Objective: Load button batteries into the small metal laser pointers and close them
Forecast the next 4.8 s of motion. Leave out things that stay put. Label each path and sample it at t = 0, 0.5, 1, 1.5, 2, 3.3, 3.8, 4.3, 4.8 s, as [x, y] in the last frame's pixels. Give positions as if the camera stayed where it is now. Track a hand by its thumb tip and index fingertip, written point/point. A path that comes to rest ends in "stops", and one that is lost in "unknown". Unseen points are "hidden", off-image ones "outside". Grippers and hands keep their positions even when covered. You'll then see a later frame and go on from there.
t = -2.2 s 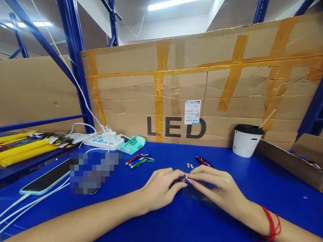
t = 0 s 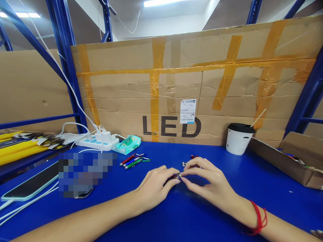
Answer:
purple metal laser pointer: [174, 177] [171, 173] [172, 173] [174, 173] [173, 174] [174, 176] [172, 179] [172, 182] [171, 185]
silver button battery: hidden hidden hidden [189, 171] [180, 174] hidden hidden hidden hidden
left hand: [178, 179]/[182, 178] [174, 175]/[177, 175] [176, 176]/[177, 176] [177, 177]/[180, 176] [178, 177]/[179, 178] [179, 178]/[175, 184] [178, 180]/[176, 182] [179, 185]/[175, 185] [180, 186]/[174, 188]
right hand: [186, 176]/[183, 175] [187, 173]/[183, 168] [190, 169]/[187, 169] [190, 171]/[190, 171] [186, 176]/[178, 174] [186, 183]/[179, 179] [186, 189]/[183, 190] [186, 191]/[187, 194] [186, 191]/[184, 193]

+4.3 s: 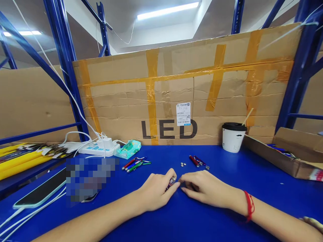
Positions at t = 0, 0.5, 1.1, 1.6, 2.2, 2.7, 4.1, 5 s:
purple metal laser pointer: [171, 182] [171, 184] [171, 187] [171, 185] [170, 182] [169, 181] [162, 171] [162, 173]
left hand: [178, 184]/[175, 184] [178, 185]/[173, 187] [179, 186]/[171, 192] [179, 184]/[173, 189] [178, 181]/[172, 186] [178, 179]/[172, 184] [172, 166]/[167, 175] [172, 167]/[169, 173]
right hand: [185, 189]/[186, 192] [184, 189]/[183, 191] [185, 188]/[179, 189] [185, 189]/[181, 190] [185, 188]/[182, 190] [186, 189]/[184, 191] [197, 158]/[197, 160] [199, 162]/[202, 163]

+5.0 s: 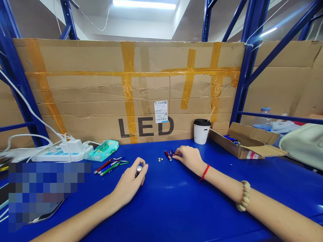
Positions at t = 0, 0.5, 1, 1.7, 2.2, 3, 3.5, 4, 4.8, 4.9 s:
purple metal laser pointer: [138, 171] [138, 170] [140, 171] [140, 170] [144, 175] [155, 183] [154, 181] [154, 180] [154, 177] [153, 177]
laser pointer end cap: [171, 158] [172, 158] [163, 158] [162, 156] [152, 172] [160, 182] [159, 181] [158, 179] [160, 176] [159, 176]
left hand: [148, 164]/[146, 170] [148, 164]/[145, 170] [150, 165]/[148, 173] [151, 166]/[146, 170] [155, 174]/[151, 180] [157, 183]/[158, 187] [155, 182]/[154, 187] [156, 183]/[156, 184] [154, 179]/[156, 177] [154, 179]/[158, 176]
right hand: [174, 156]/[177, 156] [173, 153]/[174, 155] [165, 158]/[165, 159] [164, 155]/[162, 157] [155, 171]/[153, 172] [158, 181]/[161, 180] [158, 180]/[160, 183] [160, 175]/[164, 182] stops

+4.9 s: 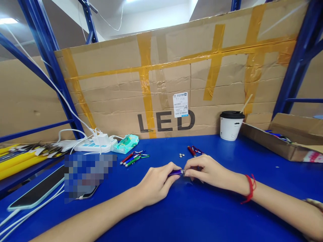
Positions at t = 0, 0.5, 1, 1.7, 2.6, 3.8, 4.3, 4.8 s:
purple metal laser pointer: [176, 173] [176, 175] [178, 177] [178, 183] [177, 181] [171, 172] [172, 175] [171, 171]
laser pointer end cap: [183, 172] [184, 174] [185, 176] [185, 181] [184, 179] [177, 172] [176, 173] [176, 170]
left hand: [178, 175]/[182, 172] [179, 177]/[182, 175] [179, 180]/[183, 176] [178, 186]/[183, 182] [176, 184]/[182, 180] [173, 173]/[176, 177] [172, 176]/[174, 180] [172, 173]/[177, 173]
right hand: [183, 172]/[188, 178] [185, 177]/[187, 174] [184, 178]/[188, 176] [184, 185]/[188, 181] [182, 183]/[184, 180] [177, 172]/[181, 183] [176, 173]/[184, 185] [171, 169]/[180, 183]

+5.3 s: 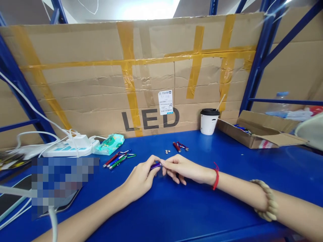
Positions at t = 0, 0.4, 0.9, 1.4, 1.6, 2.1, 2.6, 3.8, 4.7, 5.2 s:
purple metal laser pointer: [156, 165] [156, 165] [157, 168] [159, 172] stops
laser pointer end cap: [161, 164] [161, 163] [163, 167] [165, 171] [165, 175] [165, 175] [164, 170] [165, 173] stops
left hand: [158, 167]/[162, 165] [158, 165]/[161, 164] [160, 168]/[163, 168] [161, 173]/[161, 173] [160, 176]/[160, 179] [159, 175]/[161, 179] [160, 172]/[160, 175] [160, 176]/[160, 178] [162, 174]/[164, 175] [162, 175]/[165, 175]
right hand: [159, 161]/[163, 175] [162, 165]/[163, 162] [165, 166]/[165, 166] [165, 168]/[168, 170] [165, 173]/[167, 175] [166, 173]/[167, 176] [164, 169]/[167, 174] [166, 171]/[171, 181] [163, 172]/[169, 179] [163, 174]/[172, 182]

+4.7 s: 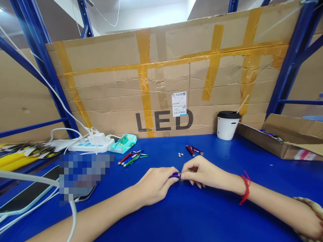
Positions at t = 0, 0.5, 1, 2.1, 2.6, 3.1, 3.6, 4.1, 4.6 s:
purple metal laser pointer: [175, 175] [175, 176] [174, 177] [168, 176] [167, 182] [166, 183] [167, 183] [168, 183] [167, 177]
laser pointer end cap: [180, 175] [180, 177] [179, 176] [171, 175] [171, 180] [172, 181] [172, 181] [172, 181] [171, 175]
left hand: [177, 177]/[179, 178] [177, 178]/[180, 178] [178, 179]/[179, 178] [169, 179]/[170, 178] [170, 184]/[167, 187] [169, 184]/[167, 188] [170, 183]/[166, 188] [170, 184]/[167, 188] [171, 179]/[169, 180]
right hand: [178, 175]/[184, 183] [178, 177]/[187, 187] [178, 177]/[189, 188] [186, 179]/[195, 184] [179, 158]/[194, 170] [181, 163]/[177, 166] [182, 171]/[177, 169] [180, 170]/[182, 174] [178, 171]/[181, 173]

